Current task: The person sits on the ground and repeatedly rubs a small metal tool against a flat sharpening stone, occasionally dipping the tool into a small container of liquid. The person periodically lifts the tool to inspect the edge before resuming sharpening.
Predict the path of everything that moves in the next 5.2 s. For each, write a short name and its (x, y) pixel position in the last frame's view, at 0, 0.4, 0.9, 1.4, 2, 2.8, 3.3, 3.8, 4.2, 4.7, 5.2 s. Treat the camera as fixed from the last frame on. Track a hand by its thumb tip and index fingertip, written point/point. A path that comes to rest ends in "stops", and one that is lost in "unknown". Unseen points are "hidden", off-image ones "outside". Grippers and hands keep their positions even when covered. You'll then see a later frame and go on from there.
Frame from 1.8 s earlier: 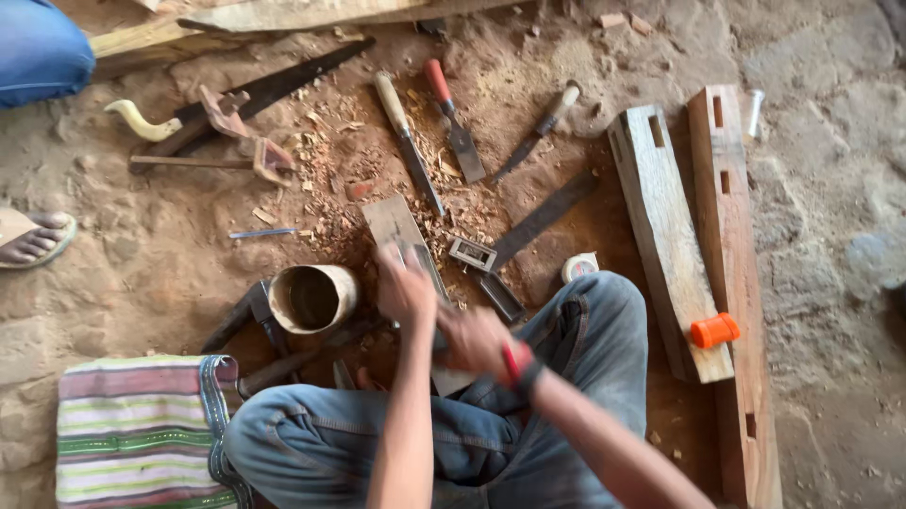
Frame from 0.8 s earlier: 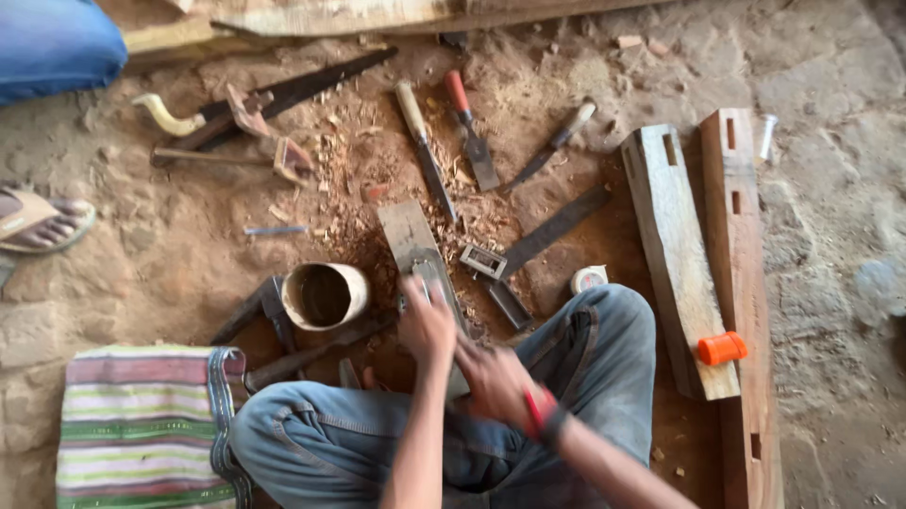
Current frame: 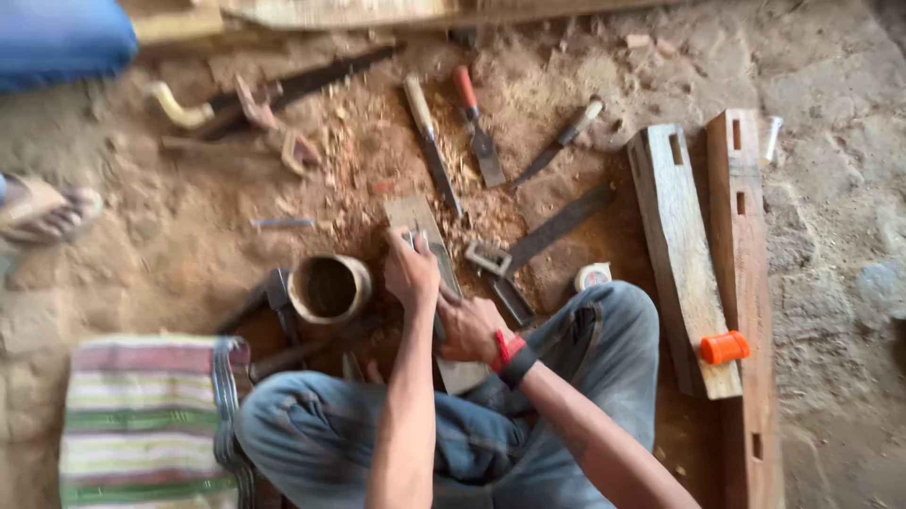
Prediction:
metal planer blade with slotted holder: (436, 277) (447, 299) (448, 289) (448, 295) (432, 277) (449, 321) (451, 310) (449, 294) (469, 334) (463, 310) (460, 316)
left hand: (420, 239)/(405, 237) (430, 261)/(414, 257) (429, 248)/(413, 242) (426, 254)/(413, 255) (417, 242)/(401, 242) (433, 282)/(414, 275) (430, 269)/(409, 262) (428, 254)/(413, 250) (443, 287)/(424, 279) (438, 264)/(424, 260) (439, 270)/(422, 265)
right hand: (439, 355)/(431, 302) (449, 378)/(441, 322) (447, 366)/(443, 310) (449, 372)/(442, 312) (443, 353)/(431, 300) (453, 396)/(441, 337) (464, 394)/(446, 333) (452, 367)/(440, 323) (472, 370)/(451, 336) (465, 365)/(459, 328) (454, 390)/(448, 334)

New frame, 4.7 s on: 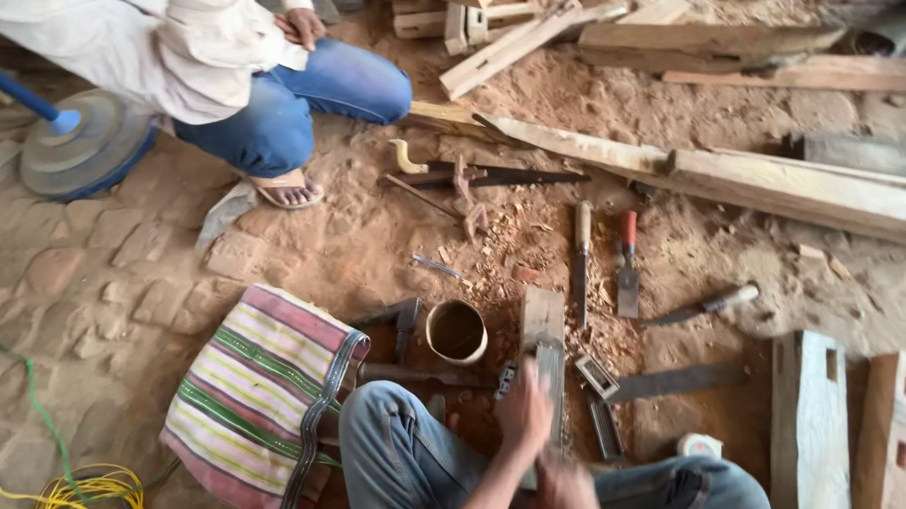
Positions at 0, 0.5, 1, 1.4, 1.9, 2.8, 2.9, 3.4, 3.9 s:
metal planer blade with slotted holder: (548, 424) (544, 429) (541, 416) (535, 449) (532, 438) (531, 457) (542, 410) (538, 396) (539, 389)
left hand: (545, 370)/(534, 360) (542, 376)/(528, 364) (538, 369)/(523, 355) (532, 396)/(517, 385) (532, 389)/(516, 381) (532, 405)/(516, 395) (536, 358)/(523, 345) (537, 352)/(522, 345) (534, 349)/(521, 342)
right hand: (524, 481)/(533, 440) (510, 498)/(526, 439) (514, 483)/(522, 429) outside/(524, 449) outside/(517, 444) outside/(521, 461) (520, 477)/(526, 414) (510, 460)/(520, 413) (512, 461)/(529, 404)

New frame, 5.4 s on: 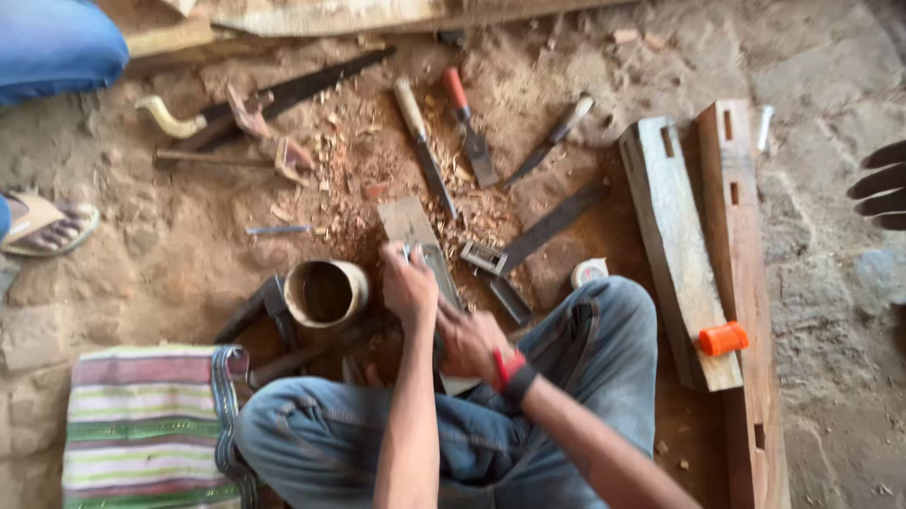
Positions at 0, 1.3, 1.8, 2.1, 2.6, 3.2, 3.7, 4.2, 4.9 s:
metal planer blade with slotted holder: (435, 288) (438, 304) (434, 296) (453, 364) (385, 246) (321, 257) (324, 255) hidden hidden
left hand: (417, 258)/(403, 259) (417, 265)/(397, 265) (417, 268)/(391, 262) (434, 308)/(416, 305) (370, 212)/(360, 214) (336, 258)/(299, 245) (341, 267)/(331, 251) (344, 266)/(339, 256) (346, 266)/(344, 260)
right hand: (450, 366)/(433, 314) (447, 377)/(429, 326) (440, 376)/(425, 324) (458, 426)/(444, 362) (449, 293)/(460, 236) (527, 268)/(513, 243) (550, 251)/(531, 232) stops

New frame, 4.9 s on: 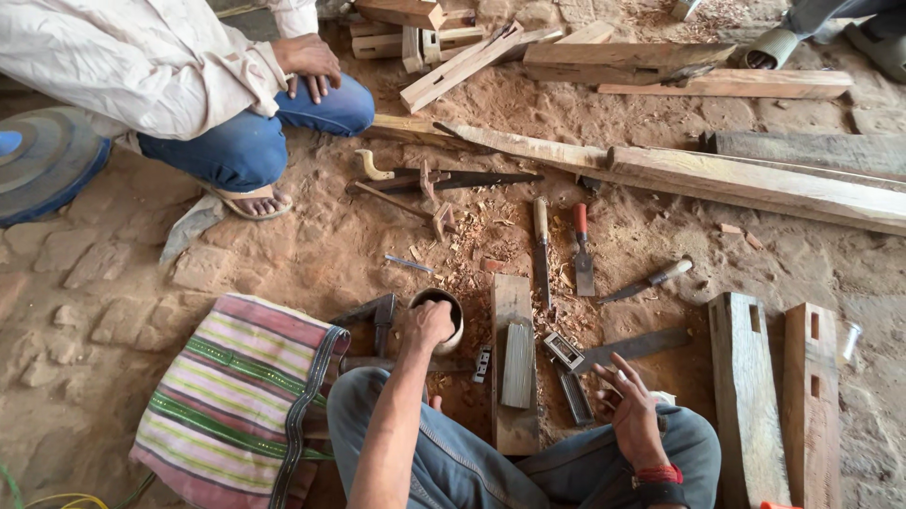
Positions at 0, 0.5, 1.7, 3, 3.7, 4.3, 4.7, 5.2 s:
metal planer blade with slotted holder: hidden (421, 303) (431, 309) (530, 367) (529, 370) (530, 373) (526, 375) (535, 370)
left hand: (446, 317)/(444, 313) (440, 296)/(419, 301) (435, 298)/(423, 301) (537, 343)/(534, 342) (524, 341)/(528, 344) (522, 343)/(526, 348) (515, 343)/(519, 348) (518, 356)/(538, 360)
right hand: (624, 372)/(614, 351) (614, 380)/(605, 359) (609, 386)/(599, 366) (550, 340)/(543, 335) (548, 395)/(543, 386) (555, 394)/(546, 376) (550, 405)/(543, 377) (546, 390)/(561, 363)

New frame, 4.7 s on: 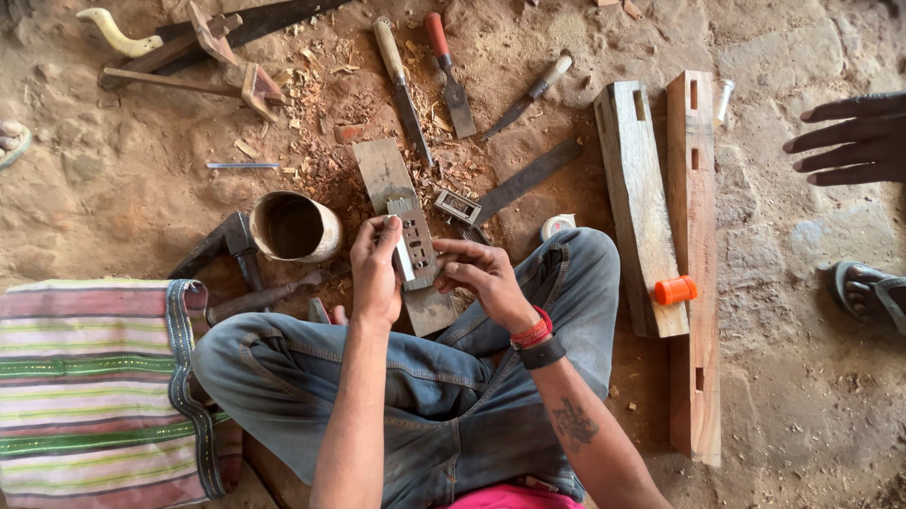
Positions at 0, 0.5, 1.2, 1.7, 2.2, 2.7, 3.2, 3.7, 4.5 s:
metal planer blade with slotted holder: (413, 247) (422, 238) (434, 233) (437, 233) (439, 232) (441, 233) (441, 235) (446, 235) (439, 243)
left hand: (389, 219)/(398, 221) (401, 229)/(425, 225) (409, 226)/(434, 219) (412, 226)/(438, 220) (415, 226)/(442, 219) (415, 225)/(445, 220) (417, 227)/(448, 222) (418, 225)/(450, 227) (418, 231)/(419, 216)
right hand: (447, 270)/(433, 242) (437, 257)/(446, 223) (444, 250)/(455, 218) (446, 247)/(458, 217) (444, 249)/(458, 215) (446, 249)/(460, 216) (443, 251)/(459, 218) (451, 253)/(464, 221) (464, 269)/(462, 247)

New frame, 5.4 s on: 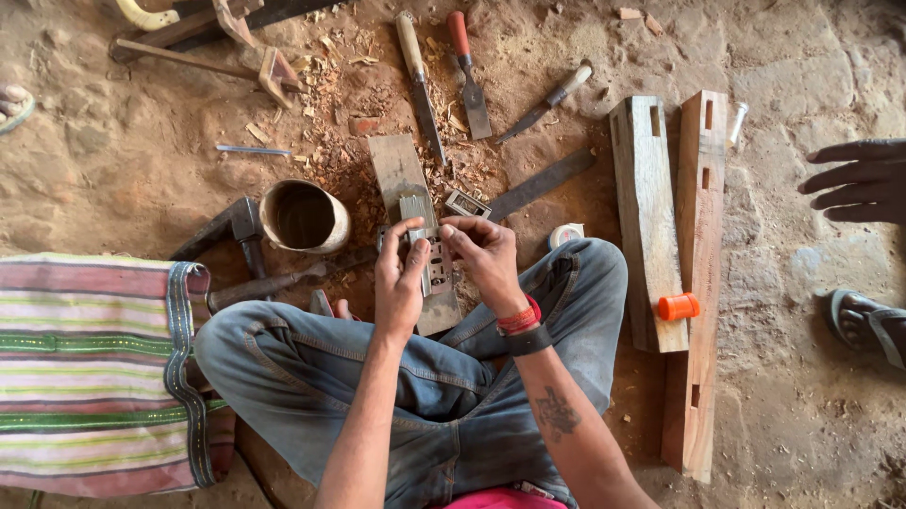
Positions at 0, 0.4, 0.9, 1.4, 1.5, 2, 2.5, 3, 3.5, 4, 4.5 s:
metal planer blade with slotted holder: (433, 262) (432, 259) (426, 258) (403, 246) (402, 250) (411, 280) (413, 282) (416, 297) (418, 289) stops
left hand: (425, 240)/(421, 221) (420, 240)/(421, 224) (410, 241)/(410, 224) (400, 218)/(382, 215) (403, 227)/(386, 224) (406, 249)/(392, 247) (408, 238)/(393, 236) (411, 245)/(394, 247) stops
right hand: (448, 229)/(443, 219) (448, 259)/(443, 255) (453, 291)/(444, 258) (421, 328)/(414, 267) (416, 332)/(410, 269) (421, 364)/(413, 297) (409, 356)/(410, 279) (415, 365)/(416, 286) (414, 369)/(418, 294) (409, 369)/(413, 289) (424, 376)/(419, 302)

